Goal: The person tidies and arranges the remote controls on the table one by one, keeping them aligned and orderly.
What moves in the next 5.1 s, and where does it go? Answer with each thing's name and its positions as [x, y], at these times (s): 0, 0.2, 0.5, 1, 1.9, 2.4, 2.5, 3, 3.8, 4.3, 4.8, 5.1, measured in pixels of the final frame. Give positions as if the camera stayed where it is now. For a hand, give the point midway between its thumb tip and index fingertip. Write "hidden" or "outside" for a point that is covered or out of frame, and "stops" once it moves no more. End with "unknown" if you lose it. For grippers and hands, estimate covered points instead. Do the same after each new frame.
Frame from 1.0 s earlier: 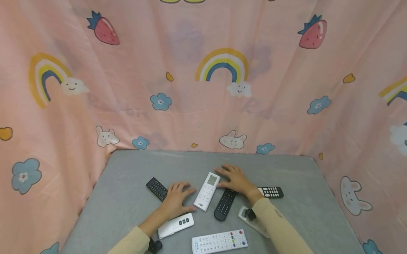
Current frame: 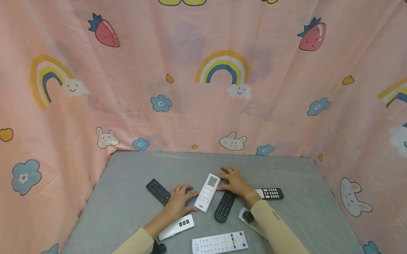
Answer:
white air-conditioner remote with screen: [207, 193] [207, 193] [207, 192] [204, 189] [195, 184] [188, 181] [187, 180] [183, 177] [179, 174] stops
left hand: [204, 200] [205, 199] [204, 198] [202, 196] [193, 192] [188, 190] [186, 189] [183, 186] [180, 182] stops
right hand: [221, 181] [222, 181] [221, 179] [218, 176] [207, 171] [201, 167] [199, 166] [195, 163] [191, 160] stops

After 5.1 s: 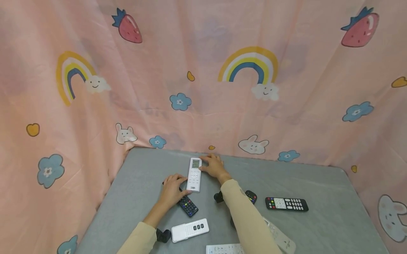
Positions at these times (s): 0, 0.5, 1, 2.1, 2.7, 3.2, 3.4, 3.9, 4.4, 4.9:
long rectangular black remote: [181, 199] [181, 199] [181, 199] [181, 198] [184, 193] [191, 187] [195, 184] [204, 181] [211, 181] [214, 180]
left hand: [195, 184] [187, 181] [177, 185] [176, 186] [176, 185] [181, 185] [184, 185] [195, 188] [205, 190] [211, 191]
right hand: [205, 161] [210, 159] [203, 188] [199, 208] [207, 198] [218, 187] [223, 182] [232, 173] [236, 167] [233, 164]

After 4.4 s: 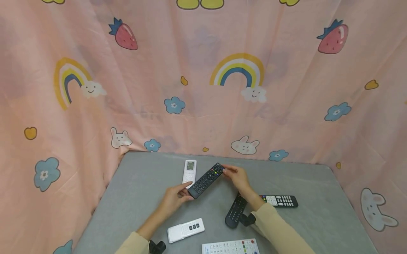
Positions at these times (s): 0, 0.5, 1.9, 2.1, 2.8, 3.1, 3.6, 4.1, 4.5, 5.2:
left hand: [199, 190] [205, 191] [208, 191] [207, 192] [207, 193] [206, 193] [205, 193] [205, 194] [204, 195] [227, 207]
right hand: [229, 167] [226, 164] [218, 162] [217, 162] [216, 163] [215, 163] [214, 163] [214, 163] [217, 161] [246, 178]

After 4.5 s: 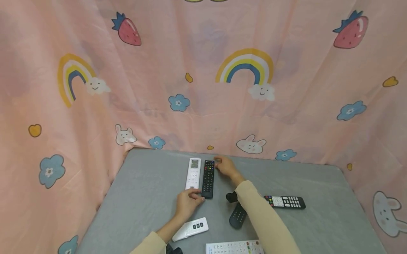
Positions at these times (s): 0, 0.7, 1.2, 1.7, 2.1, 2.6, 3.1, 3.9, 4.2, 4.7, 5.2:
rounded black remote: [240, 211] [240, 211] [240, 211] [244, 211] [244, 209] [239, 197] [232, 188] [228, 180] stops
left hand: [208, 194] [231, 208] [240, 217] [241, 218] [242, 216] [237, 207] [232, 199] [228, 191] [228, 190] [227, 190] [228, 195]
right hand: [222, 160] [252, 178] [257, 191] [257, 194] [257, 191] [252, 179] [245, 170] [238, 163] [236, 163] [234, 164] [234, 165]

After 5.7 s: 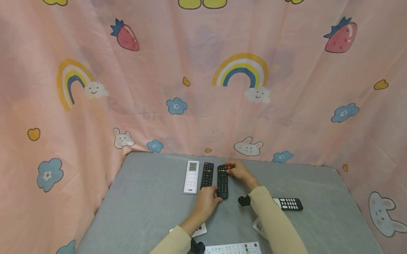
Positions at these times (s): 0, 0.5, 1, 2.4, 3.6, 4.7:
left hand: [225, 194] [226, 193] [225, 194] [225, 192] [219, 244] [214, 249]
right hand: [231, 167] [231, 168] [232, 168] [232, 168] [255, 237] [257, 247]

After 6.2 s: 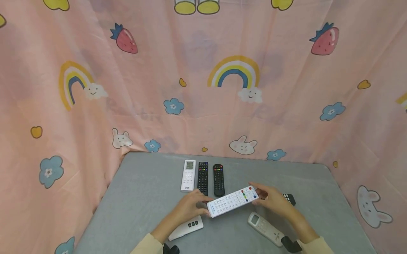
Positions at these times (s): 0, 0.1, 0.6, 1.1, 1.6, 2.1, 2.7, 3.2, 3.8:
long white remote with colorful buttons: [233, 202] [233, 198] [233, 188] [233, 179] [234, 177] [234, 179] [235, 181] stops
left hand: [218, 207] [219, 205] [223, 197] [227, 189] [231, 187] [234, 190] [236, 194] [237, 198] [237, 197]
right hand: [255, 191] [256, 188] [256, 176] [252, 164] [249, 160] [246, 161] [244, 163] stops

